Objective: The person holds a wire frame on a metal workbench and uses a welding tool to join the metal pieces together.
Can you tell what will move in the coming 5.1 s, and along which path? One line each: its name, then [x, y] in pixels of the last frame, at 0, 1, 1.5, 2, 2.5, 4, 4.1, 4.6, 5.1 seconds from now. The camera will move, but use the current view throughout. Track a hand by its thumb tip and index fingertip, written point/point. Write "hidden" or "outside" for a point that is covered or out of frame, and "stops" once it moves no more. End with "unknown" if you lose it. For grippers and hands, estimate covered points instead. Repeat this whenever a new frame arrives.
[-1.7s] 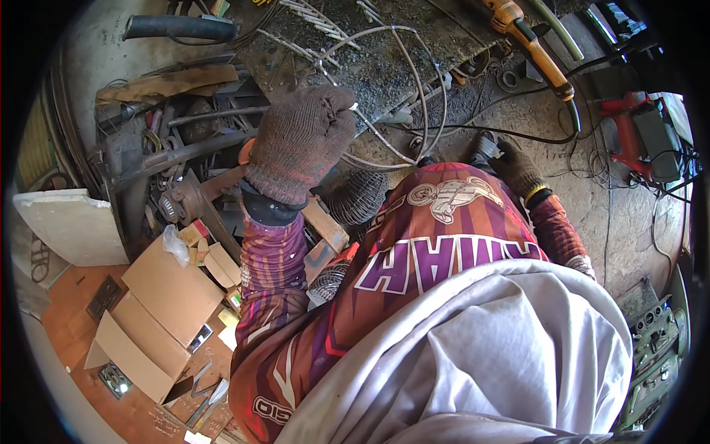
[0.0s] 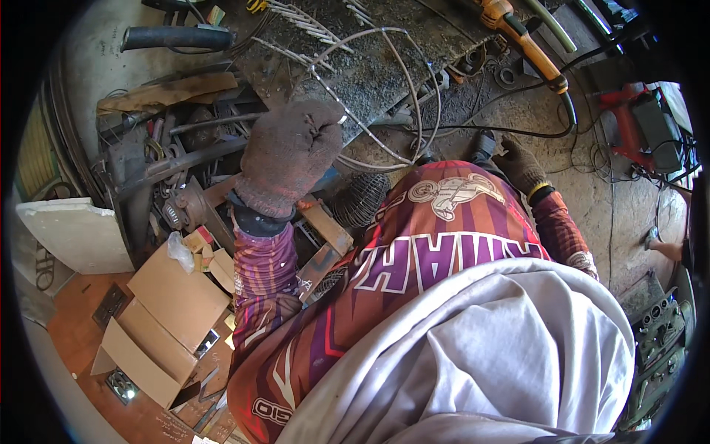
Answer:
small white chalk piece: [343, 119] hidden hidden hidden hidden [391, 112] [387, 113] hidden hidden
left hand: [331, 128]/[335, 112] [349, 131]/[351, 118] [345, 135]/[347, 122] [338, 138]/[343, 126] [399, 131]/[400, 121] [303, 86]/[283, 71] [312, 83]/[296, 69] [313, 83]/[304, 69] [310, 83]/[304, 71]
right hand: [495, 157]/[502, 138] [496, 158]/[502, 139] [492, 160]/[501, 139] [497, 159]/[501, 138] [484, 152]/[485, 137] [415, 121]/[402, 93] [404, 117]/[387, 90] [388, 115]/[365, 93] [397, 126]/[363, 113]

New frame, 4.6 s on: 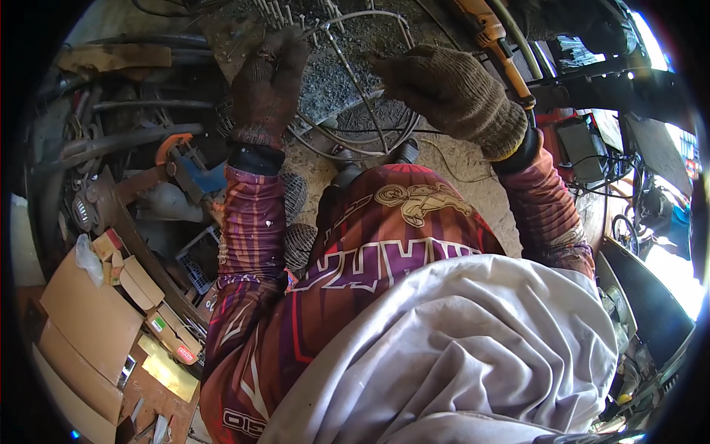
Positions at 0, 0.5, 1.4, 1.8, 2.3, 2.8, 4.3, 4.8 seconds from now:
left hand: [305, 48]/[294, 33] [297, 49]/[291, 35] [295, 46]/[289, 35] [296, 45]/[289, 35] [295, 45]/[289, 37] [295, 44]/[288, 36] [285, 43]/[287, 42] [278, 40]/[286, 41]
right hand: [392, 95]/[375, 67] [392, 109]/[364, 88] [392, 108]/[352, 90] [400, 105]/[362, 90] [402, 110]/[372, 92] [404, 104]/[367, 89] [404, 138]/[401, 126] [399, 141]/[393, 132]

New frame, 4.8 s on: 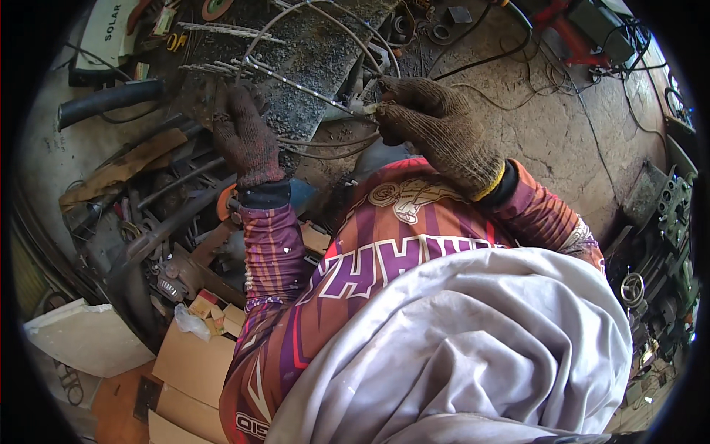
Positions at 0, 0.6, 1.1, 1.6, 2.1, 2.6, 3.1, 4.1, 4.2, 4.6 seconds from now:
small white chalk piece: [369, 109] [369, 110] [369, 110] [369, 111] [378, 116] [388, 122] [375, 120] [371, 124] stops
left hand: [233, 89]/[246, 83] [252, 87]/[262, 76] [257, 90]/[266, 78] [260, 91]/[269, 81] [259, 92]/[268, 81] [257, 93]/[270, 83] [252, 92]/[256, 79] stops
right hand: [384, 113]/[379, 105] [373, 123]/[379, 108] [361, 131]/[372, 116] [367, 130]/[377, 114] [363, 135]/[370, 120] [386, 137]/[391, 126] [378, 135]/[385, 125] [372, 135]/[379, 121] stops

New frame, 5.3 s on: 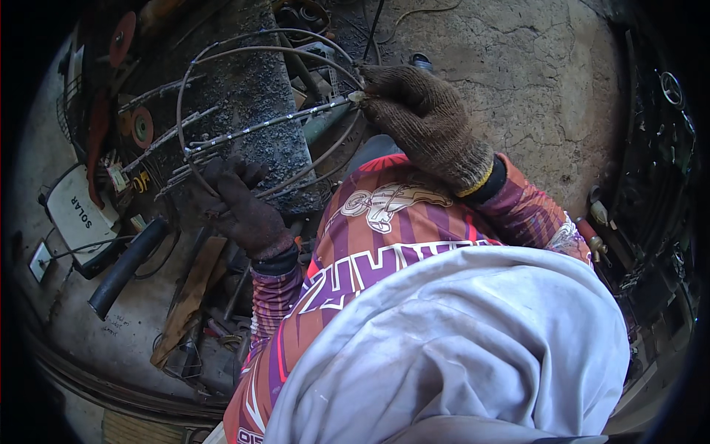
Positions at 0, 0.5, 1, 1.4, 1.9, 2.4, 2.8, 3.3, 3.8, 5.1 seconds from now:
small white chalk piece: [355, 97] [354, 98] [353, 99] [354, 103] [366, 118] [378, 133] [346, 162] [289, 216] [216, 204] [209, 200]
left hand: [219, 174]/[216, 161] [219, 175]/[212, 161] [220, 174]/[215, 159] [220, 172]/[213, 161] [221, 172]/[208, 162] [222, 174]/[198, 169] [400, 180]/[390, 151] [290, 203]/[261, 201] [219, 194]/[215, 194] [326, 230]/[318, 236]
right hand: [367, 106]/[363, 94] [366, 122]/[358, 104] [366, 117]/[360, 97] [365, 117]/[357, 99] [366, 115]/[359, 97] [392, 137]/[385, 109] [412, 157]/[378, 115] [454, 61]/[432, 51] [519, 58]/[520, 55] unknown

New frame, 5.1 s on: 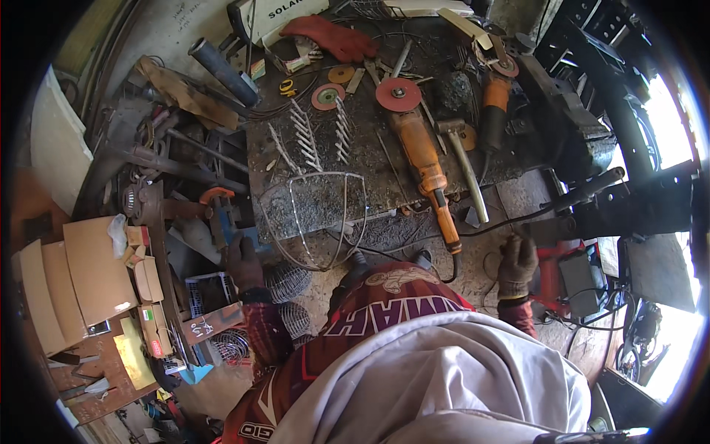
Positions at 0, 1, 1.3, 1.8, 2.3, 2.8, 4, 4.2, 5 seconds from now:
curved metal rod: hidden hidden hidden hidden outside [300, 186] [311, 182] [312, 182] [311, 172]
left hand: [248, 238]/[243, 231] [323, 364]/[327, 368] [325, 359]/[328, 361] [323, 340]/[326, 341] [281, 306]/[280, 304] [267, 246]/[261, 233] [269, 233]/[264, 219] [275, 226]/[269, 217] [270, 222]/[266, 211]
right hand: [512, 235]/[512, 230] [391, 40]/[402, 39] [385, 43]/[388, 40] [359, 7]/[362, 11] outside/[413, 0] [374, 181]/[367, 180] [384, 190]/[389, 170] [377, 189]/[382, 171] [375, 188]/[381, 172]

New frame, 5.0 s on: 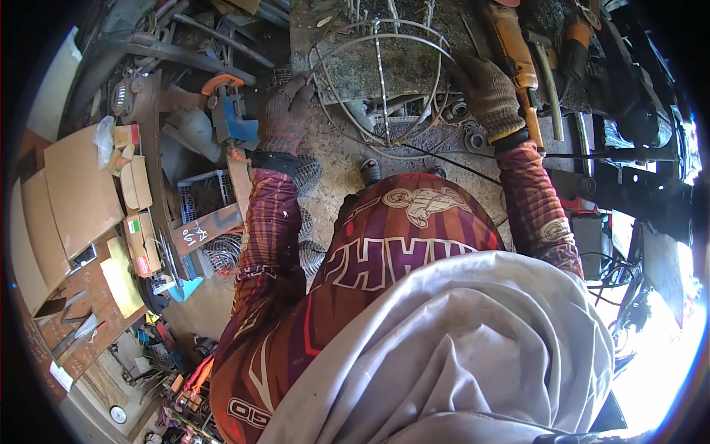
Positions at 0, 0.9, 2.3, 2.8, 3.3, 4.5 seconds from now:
right hand: [453, 68]/[456, 56] [451, 62]/[454, 51] [457, 64]/[463, 47] [450, 61]/[456, 50] [451, 62]/[455, 49] [479, 68]/[484, 54]

